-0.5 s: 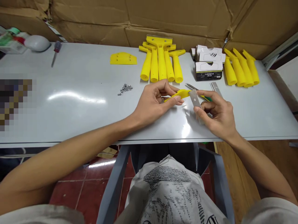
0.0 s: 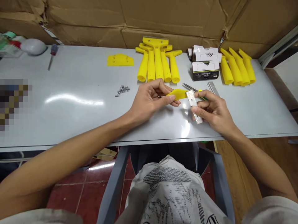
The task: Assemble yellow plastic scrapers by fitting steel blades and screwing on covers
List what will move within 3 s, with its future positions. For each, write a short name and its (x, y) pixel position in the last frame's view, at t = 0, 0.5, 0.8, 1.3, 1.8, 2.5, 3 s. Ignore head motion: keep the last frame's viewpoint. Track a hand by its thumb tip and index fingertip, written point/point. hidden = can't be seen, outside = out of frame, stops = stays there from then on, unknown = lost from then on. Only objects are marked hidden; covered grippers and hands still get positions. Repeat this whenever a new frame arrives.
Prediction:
yellow plastic cover plate: (177, 95) (165, 83) (166, 84) (167, 93) (166, 97) stops
left hand: (186, 97)/(165, 98) (175, 85)/(154, 84) (175, 89)/(158, 81) (175, 98)/(174, 94) (174, 103)/(174, 99) (174, 105)/(174, 101) (175, 104)/(176, 100)
right hand: (187, 112)/(192, 100) (194, 106)/(192, 101) (198, 94)/(195, 95) (171, 96)/(176, 97) (183, 98)/(178, 103) (177, 100)/(177, 103) (180, 100)/(180, 104)

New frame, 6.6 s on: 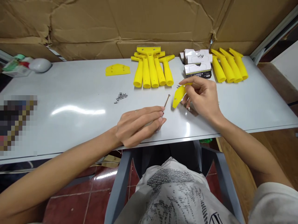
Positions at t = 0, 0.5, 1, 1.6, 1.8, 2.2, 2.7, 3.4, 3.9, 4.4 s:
yellow plastic cover plate: (179, 96) (178, 104) (179, 98) (175, 92) (174, 90) (169, 84) (119, 71) stops
steel scraper blade: (192, 111) (192, 111) (192, 111) (192, 111) (192, 111) (192, 111) (192, 111) (192, 111) (192, 111) (183, 105)
small gray and red screwdriver: (164, 109) (147, 98) (70, 47) (57, 63) (62, 67) (73, 76) (75, 73) (77, 71) (75, 74) (75, 74)
left hand: (161, 120)/(160, 121) (155, 99)/(148, 95) (83, 37)/(75, 46) (100, 66)/(92, 61) unknown
right hand: (182, 88)/(178, 87) (169, 103)/(170, 104) (179, 93)/(171, 93) (174, 86)/(172, 80) (172, 88)/(175, 73) (175, 84)/(185, 80) (178, 89)/(178, 89) (174, 104)/(171, 107) (132, 94)/(129, 101) (188, 104)/(187, 103)

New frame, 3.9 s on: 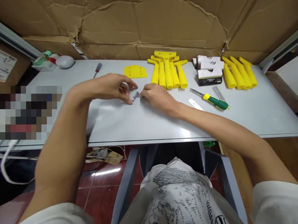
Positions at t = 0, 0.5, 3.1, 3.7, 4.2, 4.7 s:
steel scraper blade: (196, 105) (197, 107) (231, 101) stops
black blade box with white sleeves: (210, 72) (210, 72) (206, 70) stops
bunch of yellow scraper handles: (239, 74) (239, 74) (239, 74) (239, 74) (236, 73) (233, 72)
left hand: (136, 103)/(136, 90) (148, 102)/(147, 95) (199, 79)/(202, 66) (198, 76)/(202, 63) (199, 76)/(201, 64) (196, 73)/(200, 63)
right hand: (148, 93)/(144, 100) (200, 106)/(198, 105) (206, 77)/(213, 63) unknown

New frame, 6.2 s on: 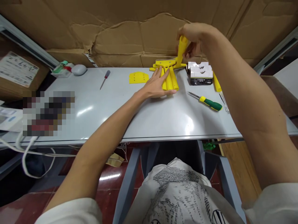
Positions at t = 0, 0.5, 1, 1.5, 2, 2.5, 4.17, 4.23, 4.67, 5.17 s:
green and yellow screwdriver: (207, 102) (207, 102) (207, 102) (207, 102) (207, 102) (207, 102) hidden (219, 95) (206, 99) (195, 87)
yellow scraper with blade and cover: (180, 55) (195, 49) (221, 39) (228, 56) (216, 54) (173, 68) (174, 110) (174, 110) (173, 112) (173, 113)
yellow scraper handle: (154, 70) (154, 71) (157, 79) (156, 76) (156, 73) (156, 79) stops
yellow scraper handle: (162, 75) (163, 77) (163, 75) (165, 75) (166, 76) hidden (167, 80) stops
yellow scraper handle: (174, 79) (178, 84) (185, 89) (182, 80) stops
left hand: (179, 93)/(169, 68) (180, 95)/(171, 73) (191, 105)/(188, 84) (187, 92)/(180, 76) (178, 92)/(171, 73) (180, 51)/(189, 75) (175, 107)/(172, 114) (175, 111)/(172, 116) (174, 115)/(174, 115) (173, 116)/(173, 117)

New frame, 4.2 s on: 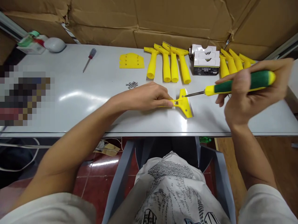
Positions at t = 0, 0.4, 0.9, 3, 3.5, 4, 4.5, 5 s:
green and yellow screwdriver: (233, 86) (216, 90) (201, 74) (207, 75) (211, 73) (206, 71) (205, 71) (225, 88)
left hand: (174, 104)/(169, 109) (172, 108)/(172, 109) (170, 109)/(171, 110) (175, 102)/(170, 101) stops
right hand: (247, 73)/(247, 72) (222, 78)/(225, 84) (197, 77)/(201, 71) (201, 74)/(199, 65) (204, 73)/(203, 70) (201, 74)/(199, 68) (199, 77)/(194, 70) (222, 83)/(222, 85)

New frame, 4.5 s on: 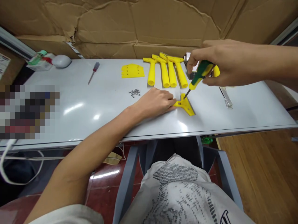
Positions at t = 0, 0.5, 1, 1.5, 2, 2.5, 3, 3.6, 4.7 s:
green and yellow screwdriver: (199, 75) (218, 89) (213, 92) (213, 91) (206, 90) (207, 90) (208, 90) (210, 88) (211, 90)
right hand: (195, 81)/(189, 75) (214, 85)/(216, 86) (211, 90)/(210, 92) (213, 92)/(209, 94) (216, 87)/(207, 97) unknown

